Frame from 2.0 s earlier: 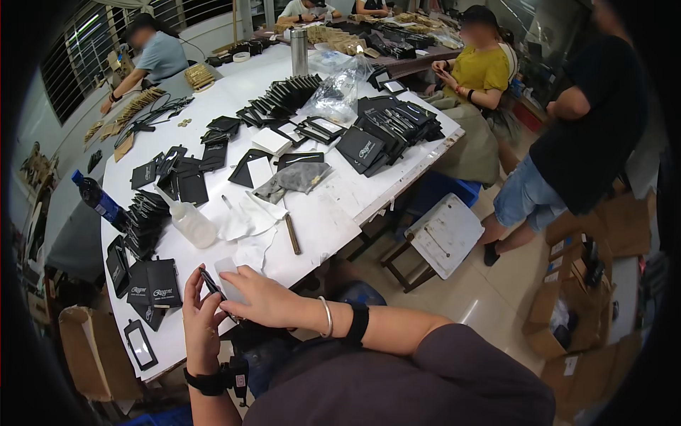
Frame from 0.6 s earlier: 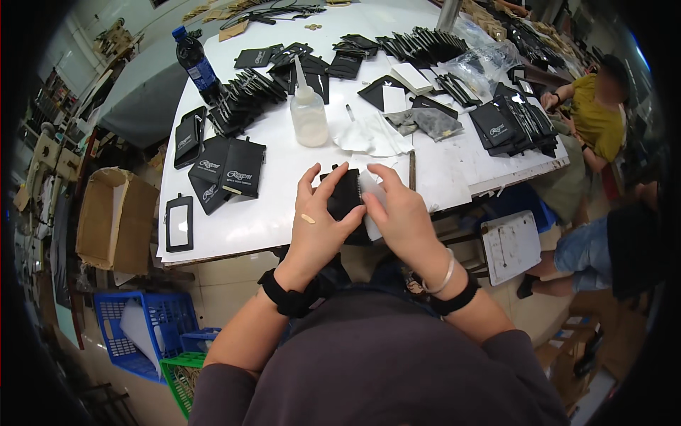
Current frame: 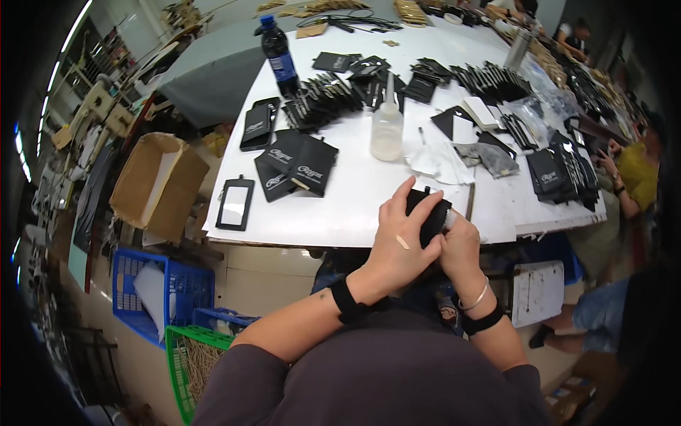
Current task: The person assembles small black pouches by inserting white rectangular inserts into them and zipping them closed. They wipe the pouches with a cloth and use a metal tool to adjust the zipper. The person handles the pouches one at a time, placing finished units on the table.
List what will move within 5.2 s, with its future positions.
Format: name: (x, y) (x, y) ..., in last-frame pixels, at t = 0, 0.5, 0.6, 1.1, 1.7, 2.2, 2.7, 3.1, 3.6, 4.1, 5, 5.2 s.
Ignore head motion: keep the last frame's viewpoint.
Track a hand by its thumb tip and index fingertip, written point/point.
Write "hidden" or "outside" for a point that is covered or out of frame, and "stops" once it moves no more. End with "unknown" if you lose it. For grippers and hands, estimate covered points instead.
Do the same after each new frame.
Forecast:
black zippered card pouch: (428, 215) (439, 212) (422, 214) (411, 229) (415, 229) (424, 217) (414, 211) (408, 214) (411, 240) (401, 229) (233, 203) (233, 207)
white rectangular insert: (451, 220) (462, 226) (444, 225) (437, 230) (430, 235) (442, 214) hidden hidden hidden hidden hidden hidden
left hand: (435, 238)/(440, 194) (442, 237)/(447, 196) (428, 237)/(431, 194) (419, 243)/(426, 204) (424, 242)/(436, 203) (431, 232)/(430, 189) (415, 212)/(409, 171) (414, 224)/(419, 218) (414, 251)/(421, 239) (409, 264)/(384, 200) (219, 201)/(213, 188) (264, 178)/(255, 169)
right hand: (436, 229)/(434, 211) (436, 231)/(435, 227) (434, 240)/(430, 232) (426, 228)/(431, 218) (418, 245)/(414, 227) (435, 221)/(437, 209) (446, 238)/(445, 206) (432, 252)/(427, 240) (453, 233)/(455, 226) (416, 246)/(414, 237) (382, 256)/(379, 241) (381, 253)/(378, 237)

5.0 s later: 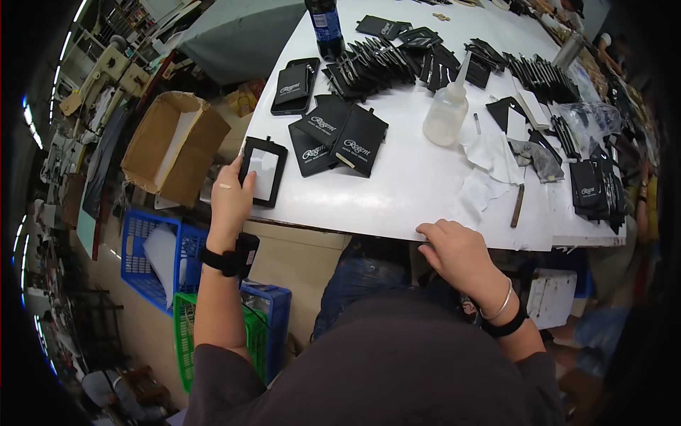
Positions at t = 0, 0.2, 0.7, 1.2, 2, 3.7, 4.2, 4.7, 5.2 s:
black zippered card pouch: (360, 140) (360, 140) (394, 166) (433, 216) (432, 219) (360, 123) stops
black zippered card pouch: (585, 184) (585, 184) (585, 184) (585, 184) (585, 184) (585, 184) (587, 188) (581, 178) (496, 243)
left hand: (247, 169)/(240, 154) (303, 148)/(293, 136) (370, 169)/(366, 167) (418, 234)/(418, 215) (414, 235)/(418, 219) (338, 138)/(334, 111) (351, 159)/(362, 133) (458, 233)/(470, 211) (495, 239)/(485, 188)
right hand: (426, 250)/(426, 233) (425, 246)/(425, 229) (437, 225)/(436, 213) (467, 235)/(470, 223) (444, 253)/(447, 245) (466, 247)/(466, 234) (587, 211)/(594, 212) (585, 186)/(595, 184) (497, 267)/(513, 260)

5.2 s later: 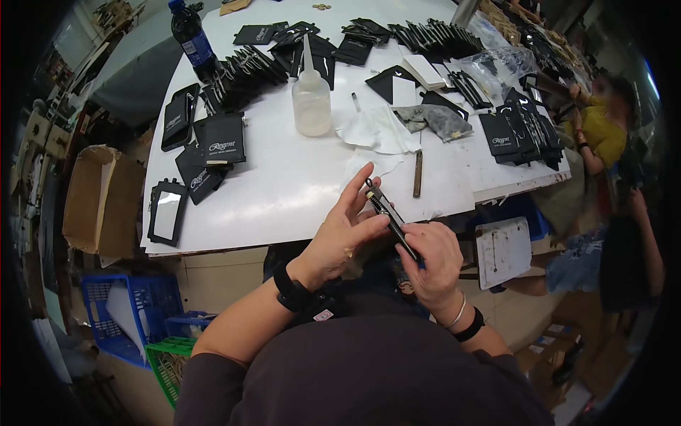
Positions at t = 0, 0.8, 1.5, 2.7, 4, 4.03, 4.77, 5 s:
black zippered card pouch: (392, 222) (384, 235) (389, 245) (330, 223) (321, 273) (322, 273) (327, 264) (334, 253)
left hand: (386, 218)/(369, 167) (390, 255)/(392, 199) (397, 259)/(397, 208) (341, 237)/(322, 197) (310, 272)/(313, 266) (310, 273)/(313, 266) (310, 263)/(313, 253) (302, 236)/(303, 228)
right hand: (404, 245)/(414, 235) (416, 236)/(410, 229) (409, 234)/(410, 230) (314, 276)/(330, 259) (328, 275)/(331, 264) (328, 274)/(331, 264) (348, 244)/(350, 237) (434, 174)/(425, 158)

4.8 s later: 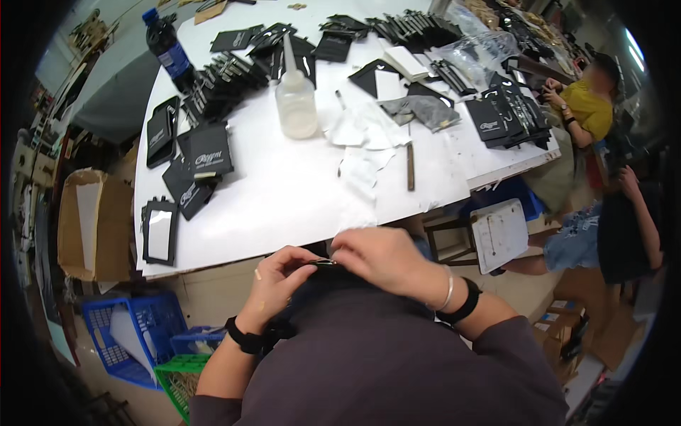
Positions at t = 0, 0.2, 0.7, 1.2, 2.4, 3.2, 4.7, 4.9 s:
black zippered card pouch: (328, 269) (333, 257) stops
metal awl with brown handle: (411, 163) (411, 163) (467, 130) (361, 178) (360, 173) (357, 177) (343, 167) (355, 162)
left hand: (310, 270)/(311, 259) (299, 243)/(298, 235) (305, 240)/(305, 231) (310, 236)/(313, 228) (311, 238)/(315, 231) stops
right hand: (347, 247)/(348, 239) (425, 166)/(414, 150) (449, 132)/(448, 130) (337, 185)/(337, 192) (340, 183)/(338, 188) (338, 195)/(335, 196) (324, 182)/(329, 189) (334, 174)/(334, 184)

